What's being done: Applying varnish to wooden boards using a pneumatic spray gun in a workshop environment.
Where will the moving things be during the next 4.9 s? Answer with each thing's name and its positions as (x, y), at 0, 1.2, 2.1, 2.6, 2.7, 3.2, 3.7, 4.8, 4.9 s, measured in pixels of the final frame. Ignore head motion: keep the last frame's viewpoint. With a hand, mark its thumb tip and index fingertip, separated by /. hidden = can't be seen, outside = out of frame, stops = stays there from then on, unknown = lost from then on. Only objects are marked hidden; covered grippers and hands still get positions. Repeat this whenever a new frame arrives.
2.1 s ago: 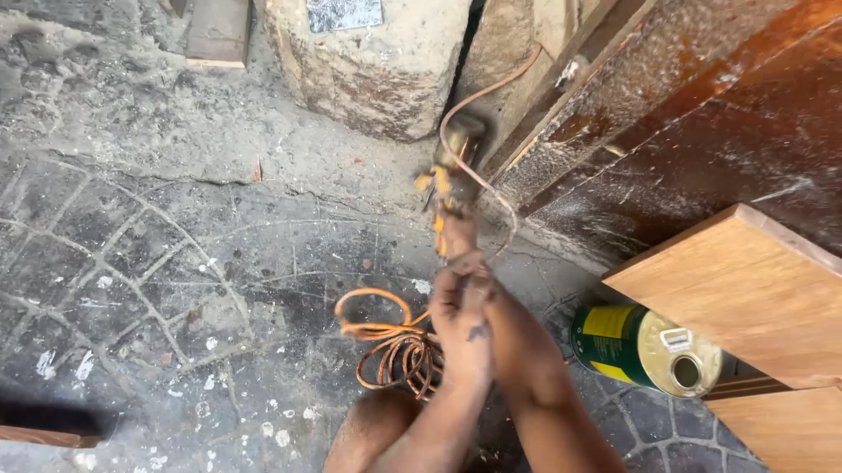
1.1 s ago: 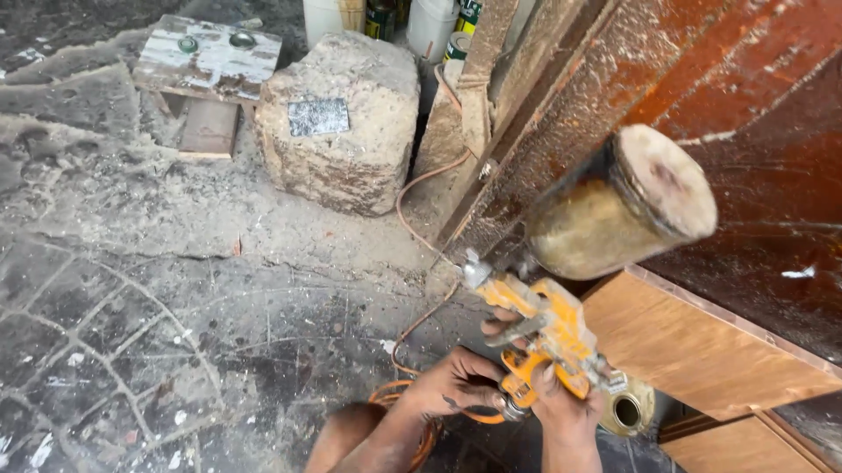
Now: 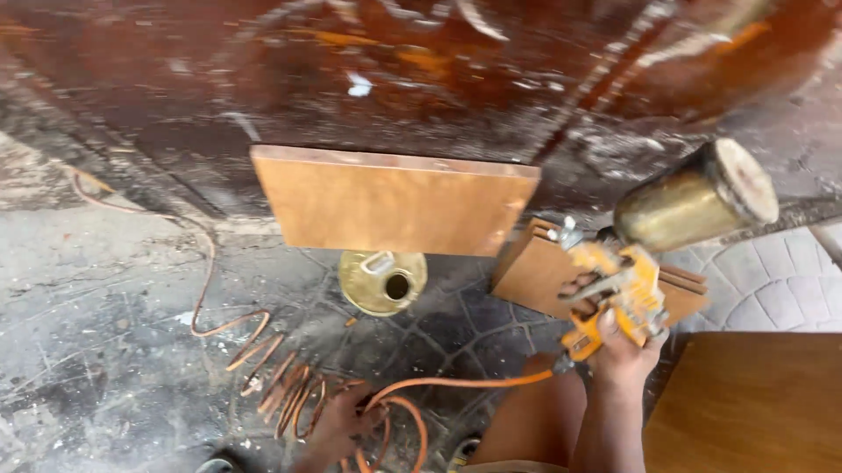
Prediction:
orange spray gun with metal cup: (634, 269) (546, 273) (273, 255) (251, 242) (267, 248) (283, 302) (276, 319) (604, 210) (619, 206)
orange coiled air hose: (309, 394) (352, 395) (233, 333) (181, 314) (178, 315) (186, 343) (192, 339) (236, 358) (236, 356)
left hand: (383, 409)/(384, 404) (438, 448)/(433, 431) (211, 301)/(216, 280) (164, 275)/(173, 264) (164, 276)/(174, 266) (242, 288)/(255, 286) (234, 298)/(260, 308) (308, 365)/(316, 373) (313, 364)/(319, 374)
right hand: (601, 315)/(605, 271) (537, 307)/(539, 297) (232, 288)/(272, 265) (237, 255)/(253, 241) (249, 264)/(267, 249) (257, 337)/(289, 310) (248, 375)/(262, 332) (569, 237)/(616, 202) (587, 241)/(631, 197)

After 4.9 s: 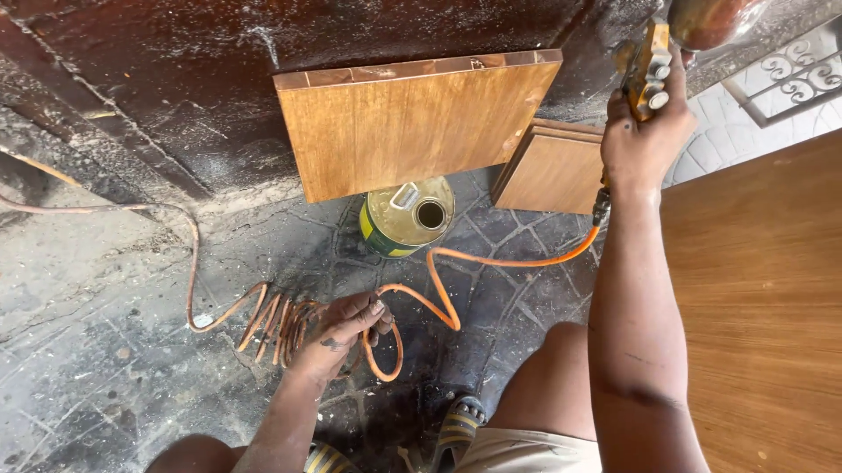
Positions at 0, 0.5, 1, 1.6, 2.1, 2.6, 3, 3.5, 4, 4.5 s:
orange spray gun with metal cup: (654, 59) (557, 80) (381, 100) (549, 184) (505, 214) (512, 211) (502, 226) (414, 244) (567, 222) (616, 237)
orange coiled air hose: (300, 328) (302, 327) (264, 327) (291, 341) (295, 361) (306, 368) (300, 370) (290, 377) (330, 331) (352, 322)
wooden board with hinge holes: (412, 125) (412, 125) (412, 125) (412, 125) (412, 125) (412, 125) (412, 125) (412, 125) (412, 125) (378, 111)
left hand: (381, 310)/(390, 316) (381, 306)/(379, 317) (320, 285)/(322, 313) (365, 339)/(358, 358) (352, 389)/(339, 406) (372, 403)/(366, 411) (369, 407)/(364, 411) (358, 409)/(353, 414) (435, 344)/(418, 333) (507, 67)/(496, 87)
right hand: (623, 104)/(667, 46) (536, 120)/(538, 106) (358, 160)/(368, 144) (520, 219)/(547, 203) (477, 249)/(492, 234) (489, 240)/(509, 218) (473, 254)/(490, 239) (405, 281)/(409, 267) (544, 252)/(572, 235) (587, 264)/(620, 246)

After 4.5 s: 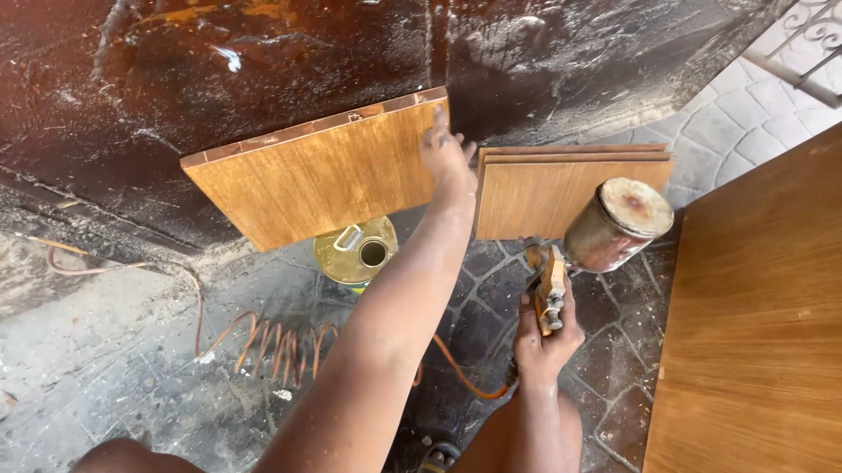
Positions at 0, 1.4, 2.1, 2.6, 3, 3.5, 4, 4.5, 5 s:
orange spray gun with metal cup: (556, 267) (532, 245) (548, 253) (612, 285) (609, 283) (573, 259) (540, 256) (528, 268) (521, 265)
wooden board with hinge holes: (329, 168) (158, 299) (215, 324) (387, 188) (359, 230) (347, 233) (332, 227) (340, 217) (331, 208)
left hand: (437, 110)/(443, 129) outside/(57, 270) (259, 272)/(149, 308) (428, 102)/(394, 123) (228, 211)/(239, 216) (229, 262)/(243, 248) (221, 223)/(248, 230) (223, 216)/(224, 221) (220, 205)/(216, 213)
right hand: (528, 299)/(560, 277) (510, 271)/(537, 247) (528, 277)/(543, 254) (578, 293)/(604, 277) (572, 291)/(595, 278) (539, 290)/(568, 262) (511, 294)/(537, 271) (501, 303)/(523, 282) (493, 301)/(511, 280)

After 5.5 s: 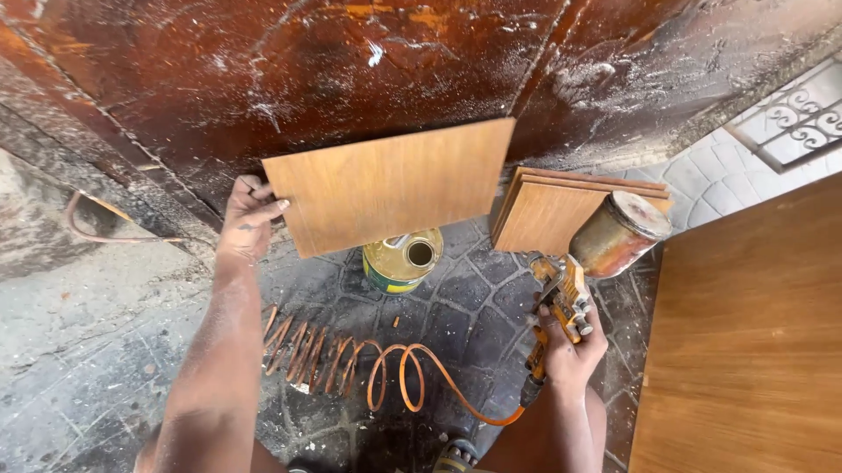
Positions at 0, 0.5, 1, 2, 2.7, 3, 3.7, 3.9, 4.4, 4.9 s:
orange spray gun with metal cup: (572, 279) (560, 254) (542, 140) (464, 189) (385, 238) (378, 260) (459, 262) (390, 273) (477, 260) (457, 309)
left hand: (286, 207)/(267, 185) (266, 175)/(254, 184) (165, 286)/(172, 288) (101, 323)/(99, 320) (118, 308)/(117, 304) (109, 310)/(115, 311) (123, 293)/(131, 293) (121, 296)/(129, 295) (136, 292)/(143, 288) (184, 311)/(149, 314)
right hand: (544, 308)/(560, 289) (536, 282)/(561, 259) (537, 178)/(551, 152) (481, 227)/(499, 201) (394, 275)/(411, 252) (390, 301)/(408, 272) (446, 300)/(472, 280) (386, 319)/(405, 292) (468, 294)/(483, 276) (459, 343)/(469, 324)

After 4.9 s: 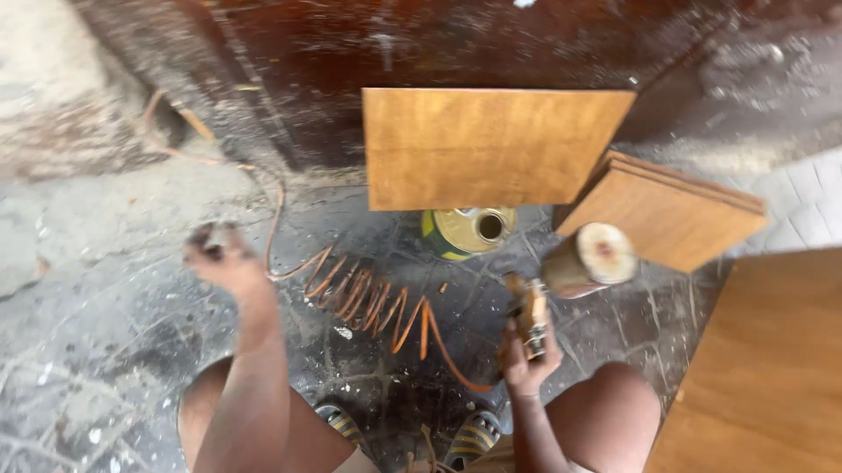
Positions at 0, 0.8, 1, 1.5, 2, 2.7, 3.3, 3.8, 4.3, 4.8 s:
orange spray gun with metal cup: (539, 300) (319, 245) (312, 240) (318, 245) stops
orange coiled air hose: (362, 300) (246, 352) (243, 339) (285, 332) stops
wooden board with hinge holes: (487, 147) (487, 147) (487, 147) (487, 147) (472, 147) (468, 145) (580, 337) outside outside outside
left hand: (245, 240)/(213, 237) (168, 289)/(166, 284) (205, 275)/(193, 267) (321, 109)/(349, 125) (304, 97)/(340, 114) (292, 13)/(410, 65) unknown
right hand: (515, 326)/(529, 309) (345, 266)/(347, 251) (331, 263)/(339, 245) (498, 212)/(490, 211) (634, 97)/(621, 109) (650, 125)/(613, 139) outside outside outside outside

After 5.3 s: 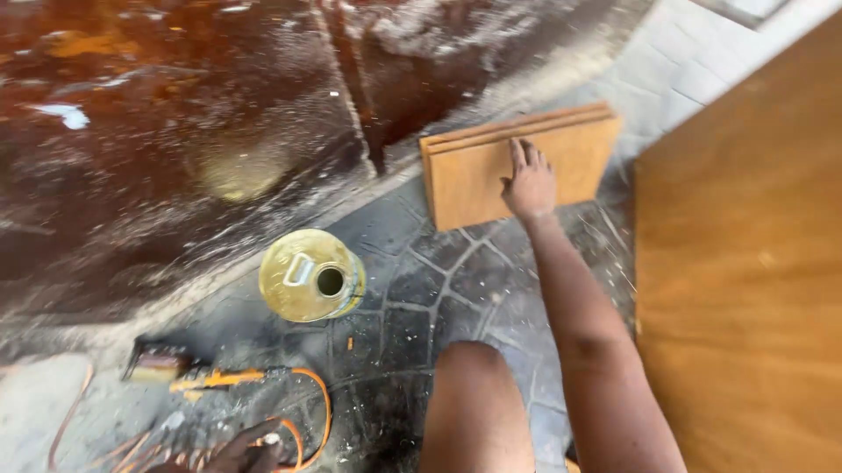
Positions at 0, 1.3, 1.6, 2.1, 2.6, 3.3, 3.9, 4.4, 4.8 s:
orange spray gun with metal cup: (195, 376) (195, 376) (195, 376) (195, 376) (195, 376) (237, 370) (346, 192) (319, 120) (185, 205)
orange coiled air hose: (270, 444) (270, 444) (270, 444) (270, 444) (270, 444) outside (248, 454) (267, 430) (267, 423)
light wooden board: (520, 175) (214, 344) (296, 339) (215, 251) (181, 253) stops
left hand: (276, 449)/(279, 417) (325, 434)/(222, 406) (269, 429)/(253, 413) (195, 260)/(175, 251) (95, 320)/(83, 307) (47, 464)/(65, 447) (357, 404)/(367, 388) (347, 401)/(351, 377) (335, 414)/(332, 388)
right hand: (503, 184)/(513, 140) (257, 337)/(248, 324) (393, 287)/(409, 277) (263, 161)/(296, 188) (275, 336)/(287, 314) (267, 379)/(276, 373) (391, 197)/(391, 173) (356, 138)/(349, 113) (228, 218)/(227, 206)

